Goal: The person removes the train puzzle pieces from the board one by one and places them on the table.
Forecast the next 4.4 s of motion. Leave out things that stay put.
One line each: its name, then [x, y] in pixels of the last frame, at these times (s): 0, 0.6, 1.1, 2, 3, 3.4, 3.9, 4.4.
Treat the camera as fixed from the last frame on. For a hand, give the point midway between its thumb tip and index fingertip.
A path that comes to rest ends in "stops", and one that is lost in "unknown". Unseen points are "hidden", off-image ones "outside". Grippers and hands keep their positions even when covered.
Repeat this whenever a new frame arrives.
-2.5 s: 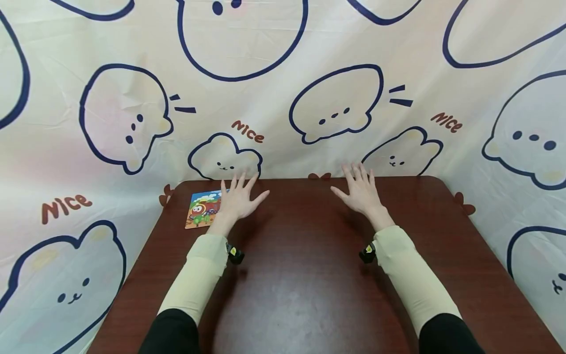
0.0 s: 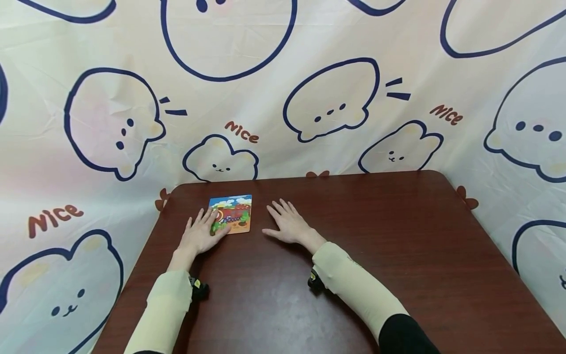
colorful train puzzle board: hidden [242, 218] [251, 220] [263, 223] stops
white and red puzzle piece: hidden [256, 209] [264, 211] [276, 213] stops
blue puzzle piece with side tabs: hidden [244, 208] [252, 210] [264, 212] stops
blue and green corner puzzle piece: hidden [231, 209] [239, 210] [252, 213] stops

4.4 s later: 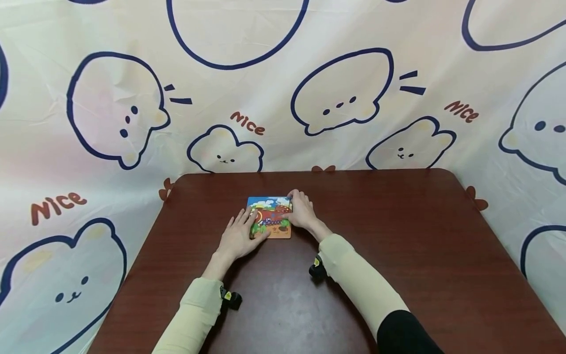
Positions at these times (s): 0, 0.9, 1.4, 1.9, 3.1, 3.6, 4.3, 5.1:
white and red puzzle piece: [283, 207] [284, 205] [294, 202] [307, 204] [330, 206] [334, 206] [338, 206] [340, 204]
right hand: [278, 206] [281, 203] [291, 199] [303, 202] [326, 202] [330, 202] [337, 204] [340, 198]

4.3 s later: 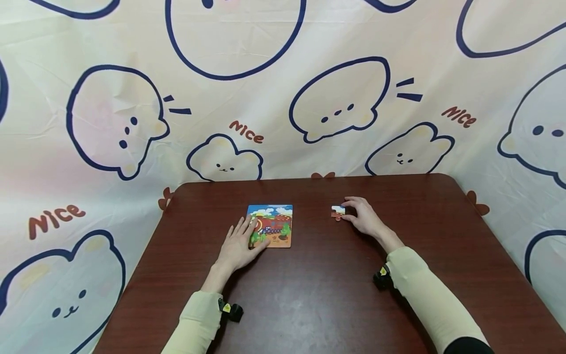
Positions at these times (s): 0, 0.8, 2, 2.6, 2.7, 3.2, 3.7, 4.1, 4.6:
right hand: [337, 211] [339, 204] [289, 206] [268, 208] [267, 209] [264, 212] stops

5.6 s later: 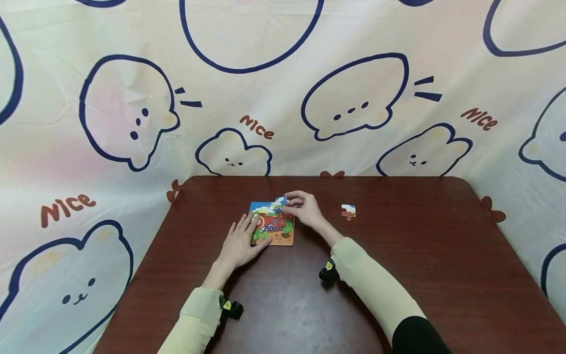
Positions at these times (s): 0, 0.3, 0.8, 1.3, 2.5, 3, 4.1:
blue puzzle piece with side tabs: [279, 204] [290, 202] [308, 201] [318, 205] [326, 210] stops
right hand: [278, 202] [290, 200] [307, 200] [316, 203] [325, 209] [325, 210] [283, 204]

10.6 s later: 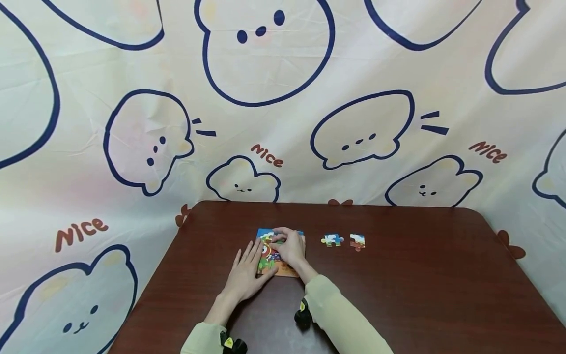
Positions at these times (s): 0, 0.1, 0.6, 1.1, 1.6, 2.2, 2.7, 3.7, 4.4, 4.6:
blue and green corner puzzle piece: [268, 237] [268, 237] [271, 232] [284, 231] [306, 234] [314, 236] stops
right hand: [264, 236] [264, 235] [268, 231] [283, 229] [304, 232] [312, 234] [314, 237] [301, 243] [286, 254] [284, 254]

